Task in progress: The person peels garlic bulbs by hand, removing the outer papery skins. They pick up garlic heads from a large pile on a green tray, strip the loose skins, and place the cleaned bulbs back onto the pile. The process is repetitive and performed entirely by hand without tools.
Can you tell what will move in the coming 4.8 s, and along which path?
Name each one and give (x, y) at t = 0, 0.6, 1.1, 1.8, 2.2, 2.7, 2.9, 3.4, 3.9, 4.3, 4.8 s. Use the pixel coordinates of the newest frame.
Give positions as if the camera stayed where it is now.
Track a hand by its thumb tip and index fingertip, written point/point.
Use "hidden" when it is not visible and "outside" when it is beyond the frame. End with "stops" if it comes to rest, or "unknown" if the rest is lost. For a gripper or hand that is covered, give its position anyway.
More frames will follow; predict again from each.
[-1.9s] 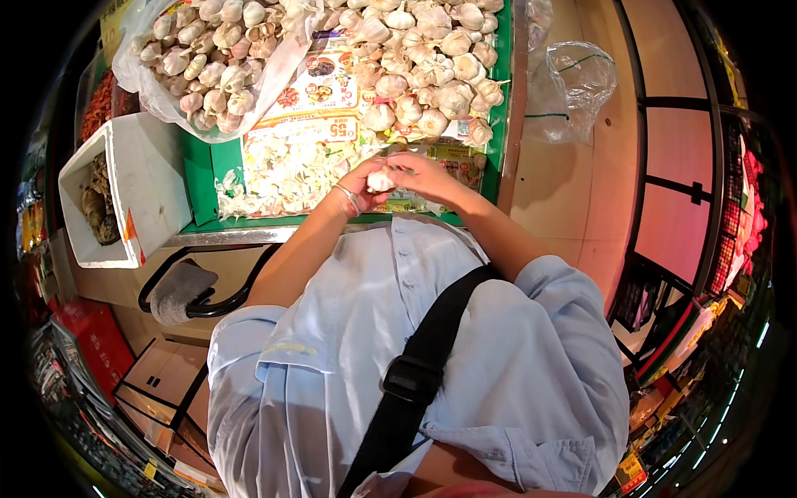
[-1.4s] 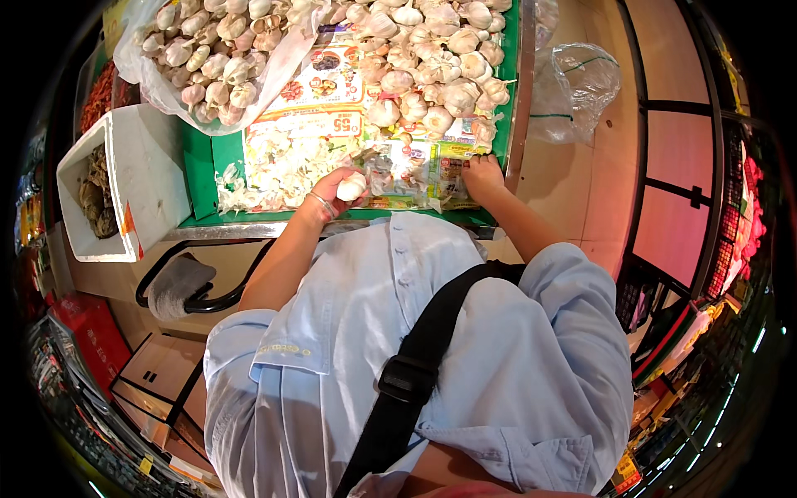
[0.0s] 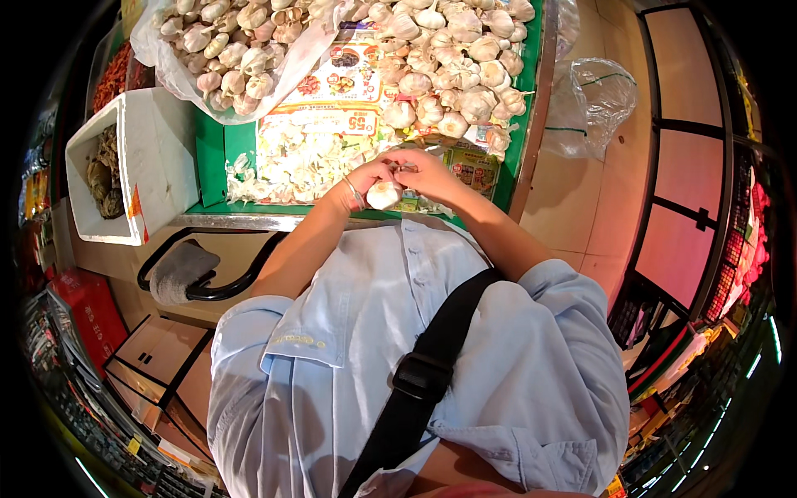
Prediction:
white garlic bulb with stem: (384, 194) (389, 176) (375, 170) (364, 189) (361, 191) (363, 193) (362, 194) (364, 195) (365, 195) (364, 197) (385, 188)
plump white garlic bulb: (453, 124) (453, 124) hidden hidden hidden hidden hidden hidden hidden hidden (429, 172)
left hand: (391, 180)/(413, 160) (396, 156)/(403, 152) (369, 151)/(382, 143) (368, 158)/(380, 163) (365, 164)/(377, 165) (369, 166)/(379, 169) (367, 168)/(377, 169) (369, 169)/(379, 170) (370, 171)/(380, 172) (368, 174)/(378, 175) (392, 160)/(414, 152)
right hand: (400, 173)/(389, 161) (405, 157)/(393, 158) (441, 144)/(435, 128) (467, 188)/(466, 180) (468, 181)/(469, 169) (451, 182)/(446, 168) (462, 166)/(463, 161) (457, 173)/(458, 171) (448, 201)/(445, 195) (452, 196)/(450, 190) (411, 153)/(412, 147)

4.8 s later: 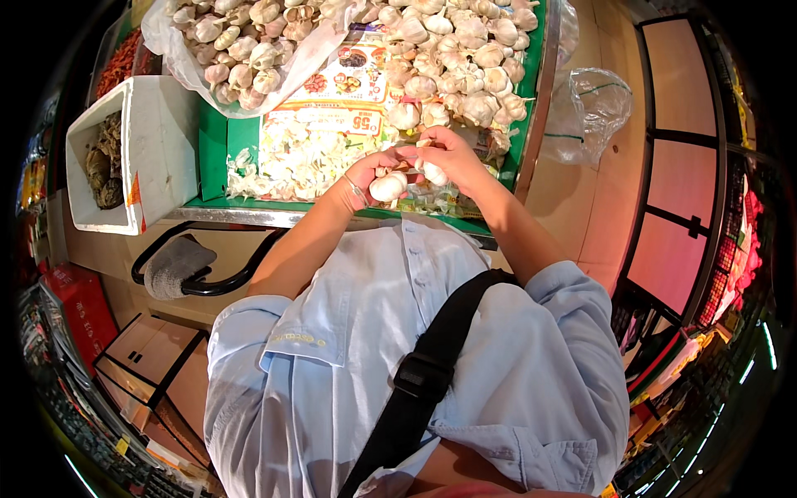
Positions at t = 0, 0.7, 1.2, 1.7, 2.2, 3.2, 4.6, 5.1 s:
white garlic bulb with stem: (387, 187) (392, 191) (337, 176) (345, 188) (355, 188) (370, 188) (332, 191) (363, 176)
plump white garlic bulb: (432, 171) (408, 166) (349, 142) (351, 155) (364, 155) (380, 157) (334, 161) (365, 144)
left hand: (395, 159)/(416, 153) (397, 143)/(424, 154) (330, 134)/(363, 128) (331, 139)/(368, 144) (345, 138)/(382, 147) (362, 139)/(399, 147) (314, 149)/(350, 150) (344, 132)/(385, 132)
right hand: (414, 153)/(415, 147) (409, 145)/(406, 133) (397, 190)/(392, 185) (434, 171)/(434, 168) (451, 193)/(447, 186) (431, 157)/(430, 146) (410, 148)/(406, 147) (424, 123)/(416, 119)

